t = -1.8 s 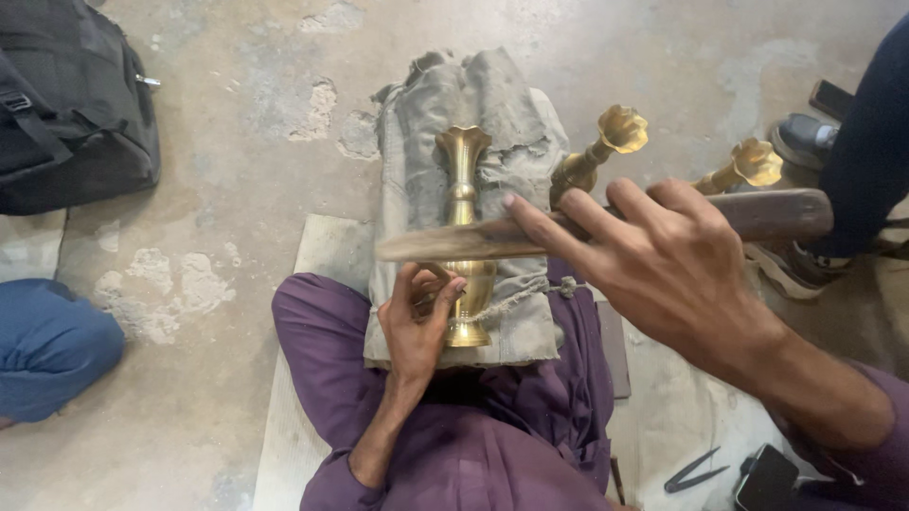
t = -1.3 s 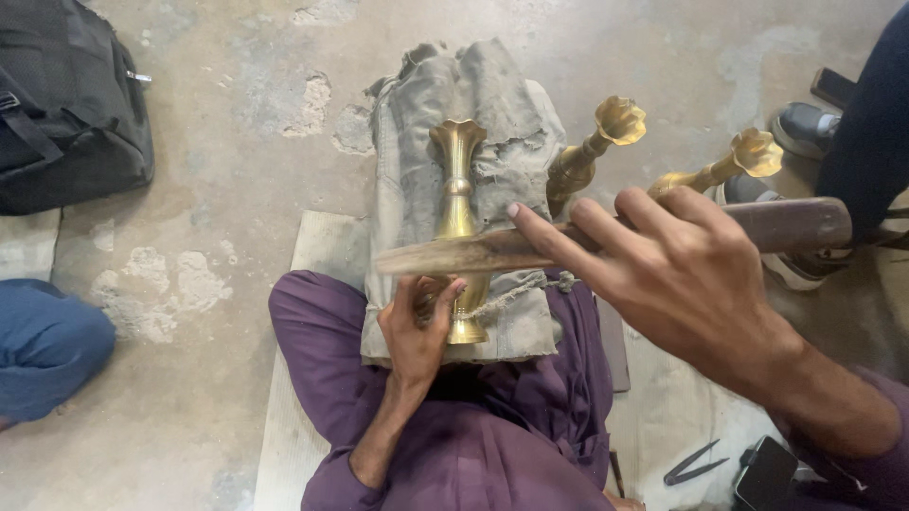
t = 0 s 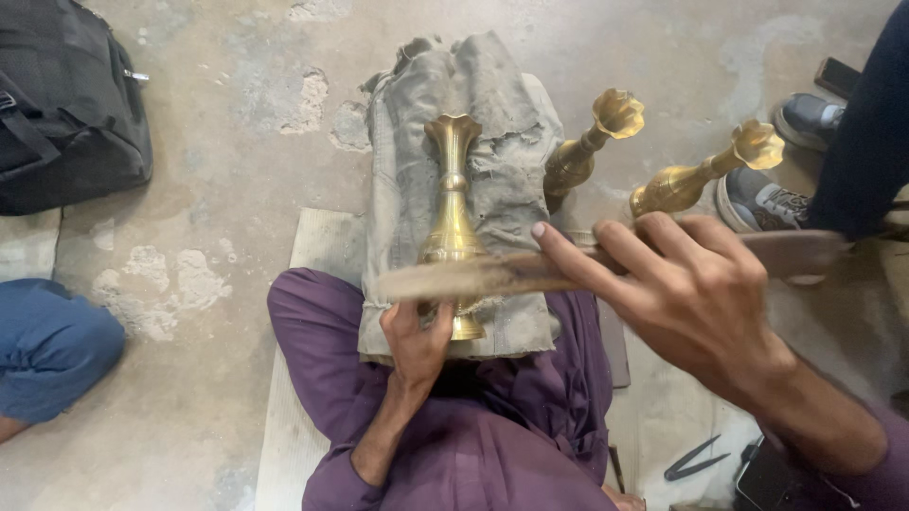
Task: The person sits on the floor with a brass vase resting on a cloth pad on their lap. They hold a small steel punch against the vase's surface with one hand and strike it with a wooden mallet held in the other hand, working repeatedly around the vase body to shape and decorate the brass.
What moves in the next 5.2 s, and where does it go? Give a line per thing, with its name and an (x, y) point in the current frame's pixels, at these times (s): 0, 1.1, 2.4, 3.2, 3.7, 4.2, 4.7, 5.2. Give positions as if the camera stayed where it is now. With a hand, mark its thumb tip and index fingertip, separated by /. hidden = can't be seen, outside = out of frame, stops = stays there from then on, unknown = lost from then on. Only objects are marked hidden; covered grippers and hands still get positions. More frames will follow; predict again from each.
flat wooden mallet stick: (611, 267) (630, 277) (481, 295) (570, 184) (546, 206) (540, 196) (549, 200) (579, 235)
small steel punch: (428, 305) (436, 298) (387, 255) (454, 248) (453, 251) (451, 254) (454, 262) (454, 265)
left hand: (452, 294)/(443, 279) (457, 290)/(445, 277) (420, 264)/(389, 243) (466, 275)/(452, 227) (464, 276)/(447, 236) (465, 277)/(445, 239) (467, 281)/(449, 246) (466, 282)/(450, 255)
right hand: (587, 263)/(549, 230) (615, 267)/(582, 234) (501, 335)/(505, 302) (582, 259)/(596, 194) (595, 225)/(554, 185) (585, 225)/(549, 185) (591, 228)/(561, 173) (597, 234)/(558, 194)

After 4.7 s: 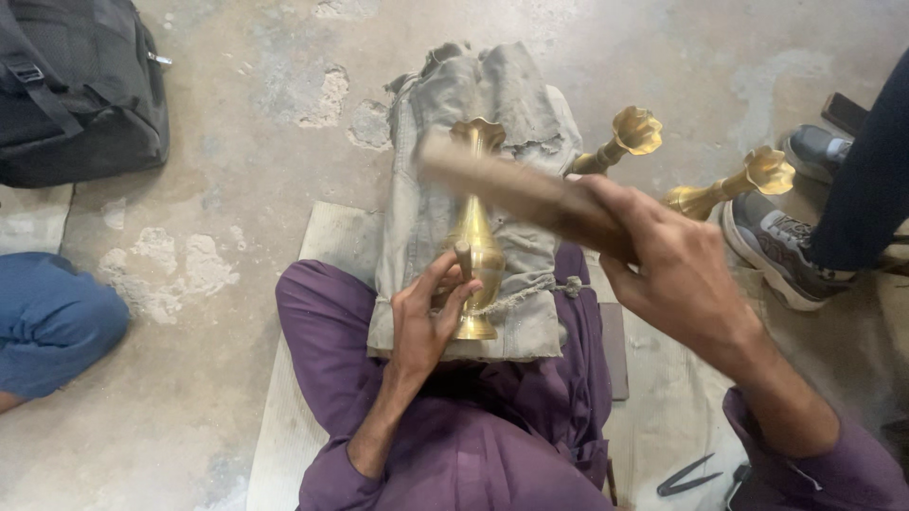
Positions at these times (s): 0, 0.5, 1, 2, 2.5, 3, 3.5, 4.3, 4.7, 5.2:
flat wooden mallet stick: (565, 210) (594, 246) (600, 244) (611, 263) (612, 267) (610, 247) (611, 261) (659, 299) (640, 331) (606, 378)
small steel punch: (464, 265) (463, 268) (463, 267) (469, 280) (476, 282) (481, 281) (484, 280) (488, 210) (536, 260) (534, 314)
left hand: (476, 285)/(461, 248) (474, 286)/(460, 258) (476, 286)/(459, 251) (474, 292)/(465, 270) (478, 296)/(470, 263) (479, 298)/(473, 271) (479, 298)/(479, 268) (481, 246)/(494, 179) (502, 277)/(541, 254) (497, 313)/(541, 310)
right hand: (604, 240)/(580, 185) (611, 246)/(576, 205) (603, 246)/(576, 206) (619, 256)/(590, 229) (621, 263)/(591, 235) (635, 280)/(631, 231) (623, 289)/(613, 246) (548, 327)/(564, 319) (558, 371)/(575, 358) (541, 403)/(564, 397)

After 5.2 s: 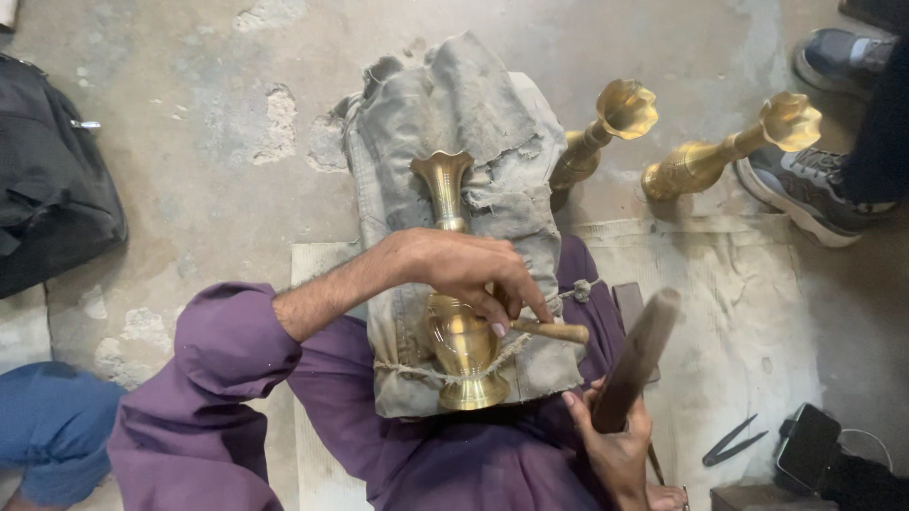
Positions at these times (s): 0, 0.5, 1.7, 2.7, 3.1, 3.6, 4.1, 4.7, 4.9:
flat wooden mallet stick: (635, 362) (627, 384) (665, 413) (697, 471) (671, 449) (708, 457) (737, 445) (639, 384) (639, 376)
small steel punch: (547, 329) (547, 354) (554, 350) (548, 366) (549, 357) (547, 353) (545, 341) (542, 332) (546, 325)
left hand: (508, 335)/(554, 323) (505, 345)/(554, 342) (511, 349)/(562, 339) (505, 353)/(551, 353) (507, 350)/(553, 344) (503, 348)/(550, 339) (503, 343)/(549, 331) (503, 336)/(547, 320) (503, 331)/(546, 311)
right hand: (571, 399)/(595, 388) (577, 411)/(603, 402) (612, 423)/(638, 415) (620, 438)/(657, 420) (622, 431)/(652, 423) (629, 435)/(656, 429) (628, 431)/(653, 427) (628, 422)/(654, 405) (638, 411)/(662, 395)

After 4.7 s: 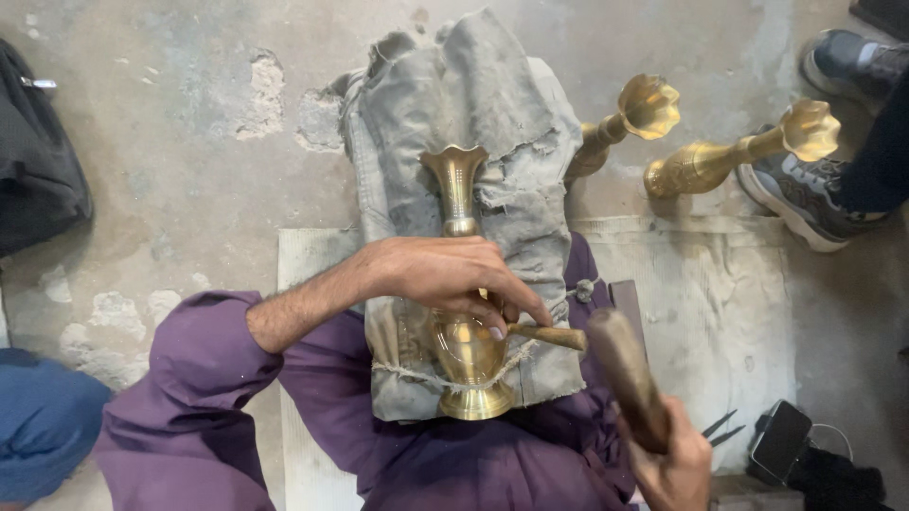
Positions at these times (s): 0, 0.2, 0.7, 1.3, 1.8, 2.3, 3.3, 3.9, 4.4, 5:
flat wooden mallet stick: (629, 380) (629, 373) (638, 356) (683, 328) (663, 292) (709, 209) (671, 221) (637, 218) (637, 204) (649, 205)
small steel punch: (545, 335) (549, 327) (547, 314) (538, 285) (532, 267) (511, 249) (519, 246) (507, 233) (500, 225) (502, 224)
left hand: (505, 338)/(550, 322) (504, 332)/(549, 312) (506, 327)/(549, 302) (502, 310)/(538, 272) (499, 293)/(532, 254) (495, 286)/(514, 236) (497, 283)/(515, 234) (492, 276)/(501, 227) (490, 272)/(492, 220) (493, 270)/(493, 217)
right hand: (617, 418)/(642, 402) (627, 407)/(651, 392) (639, 391)/(663, 373) (672, 358)/(699, 303) (673, 323)/(686, 266) (676, 298)/(712, 218) (674, 282)/(678, 215) (674, 251)/(664, 184) (669, 233)/(650, 164) (675, 234)/(655, 167)

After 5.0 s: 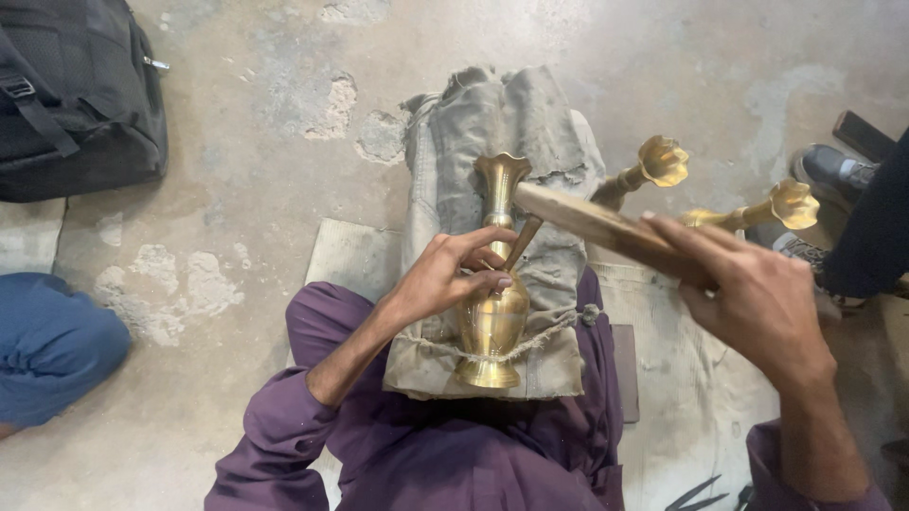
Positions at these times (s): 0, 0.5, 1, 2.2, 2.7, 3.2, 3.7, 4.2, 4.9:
flat wooden mallet stick: (653, 248) (658, 248) (654, 252) (647, 214) (652, 242) (663, 251) (668, 253) (658, 248) (641, 228)
small steel punch: (523, 243) (522, 244) (517, 248) (501, 250) (500, 257) (501, 264) (501, 267) (501, 270) (502, 275)
left hand: (508, 281)/(515, 237) (508, 281)/(515, 239) (505, 283)/(511, 238) (498, 288)/(499, 245) (497, 291)/(495, 249) (499, 295)/(500, 252) (499, 298)/(500, 256) stops
right hand: (674, 278)/(662, 214) (675, 274)/(663, 212) (674, 280)/(658, 214) (666, 269)/(651, 211) (674, 268)/(660, 209) (670, 261)/(654, 209) (668, 261)/(652, 209) (672, 263)/(650, 214) (656, 268)/(641, 217)

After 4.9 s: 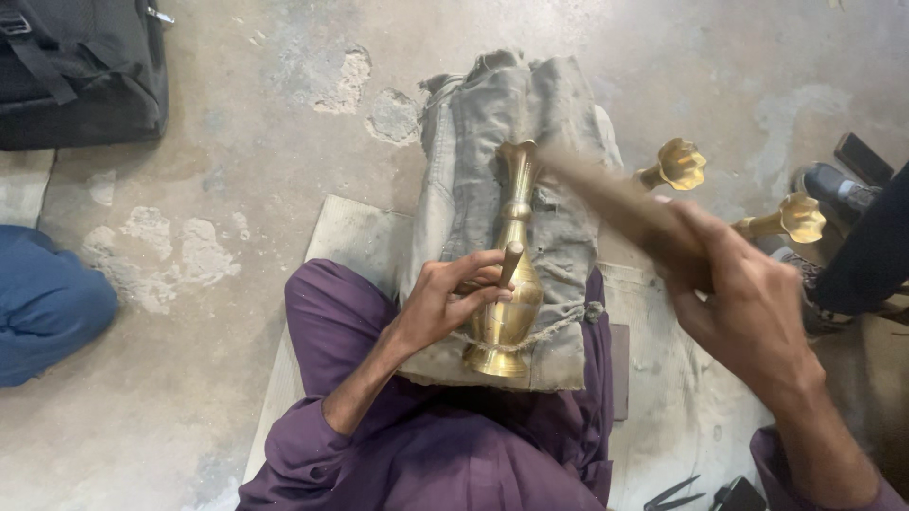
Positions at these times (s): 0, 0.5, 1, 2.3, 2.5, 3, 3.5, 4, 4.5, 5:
flat wooden mallet stick: (653, 230) (652, 251) (631, 251) (656, 296) (658, 354) (496, 336) (450, 388) (679, 392) (650, 329) (615, 335)
small steel punch: (508, 267) (508, 268) (505, 269) (404, 246) (407, 277) (429, 286) (422, 292) (503, 220) (555, 274) (559, 285)
left hand: (503, 295)/(510, 251) (501, 296)/(508, 255) (500, 295)/(505, 254) (432, 269)/(418, 241) (434, 293)/(412, 263) (466, 308)/(440, 277) (455, 307)/(432, 277) (495, 263)/(497, 217) (520, 294)/(554, 268) (523, 301)/(562, 278)
right hand: (664, 272)/(655, 219) (667, 263)/(659, 216) (646, 252)/(620, 224) (606, 334)/(625, 301) (545, 348)/(569, 340) (502, 374)/(516, 354) (509, 395)/(507, 360) (552, 353)/(574, 353) (590, 368)/(611, 353) (588, 362)/(608, 340)

